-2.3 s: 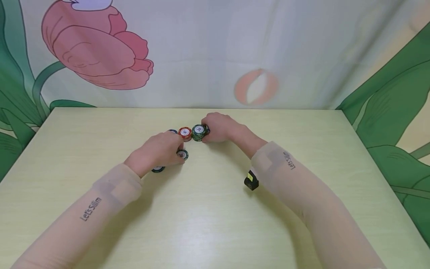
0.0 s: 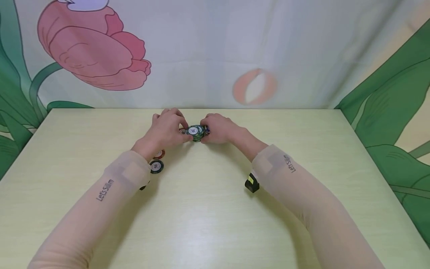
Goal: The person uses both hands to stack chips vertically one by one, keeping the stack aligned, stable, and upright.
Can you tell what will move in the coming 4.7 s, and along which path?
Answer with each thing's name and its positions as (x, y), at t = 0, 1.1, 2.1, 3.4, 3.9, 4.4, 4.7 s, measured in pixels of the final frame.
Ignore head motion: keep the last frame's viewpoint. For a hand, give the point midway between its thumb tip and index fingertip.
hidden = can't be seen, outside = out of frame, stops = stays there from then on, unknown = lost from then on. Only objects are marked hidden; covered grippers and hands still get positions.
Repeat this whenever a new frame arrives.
blue poker chip: (156, 167) (156, 167) (156, 167) (159, 165) (162, 153) (166, 137) (168, 136)
left hand: (188, 136) (191, 134) (164, 148) (157, 164) (158, 154) (164, 142) (165, 141)
right hand: (199, 136) (199, 136) (183, 134) (174, 138) stops

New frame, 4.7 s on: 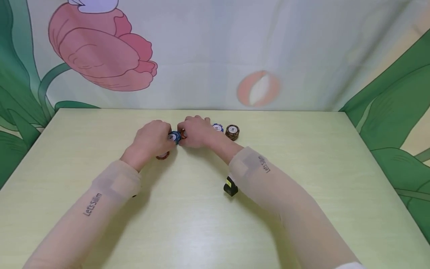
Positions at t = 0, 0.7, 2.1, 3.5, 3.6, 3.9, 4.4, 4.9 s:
blue poker chip: hidden (150, 156) (150, 152) (158, 138) (163, 137) (168, 136) (171, 135) (173, 135)
left hand: (170, 141) (169, 141) (152, 148) (160, 141) (165, 140) (168, 140) stops

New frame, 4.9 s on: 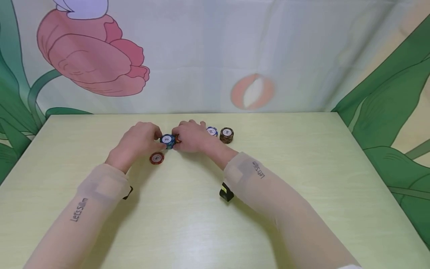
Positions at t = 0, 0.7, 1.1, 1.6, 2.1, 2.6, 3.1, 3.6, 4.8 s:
red poker chip: (157, 158) (157, 158) (157, 158) (158, 157) (158, 158) (158, 158) (164, 149) (177, 138) (182, 137)
left hand: (164, 143) (165, 143) (160, 149) (159, 157) (160, 159) (159, 159) (164, 149) (176, 141) (181, 140)
right hand: (174, 143) (175, 142) (177, 141) (184, 139) stops

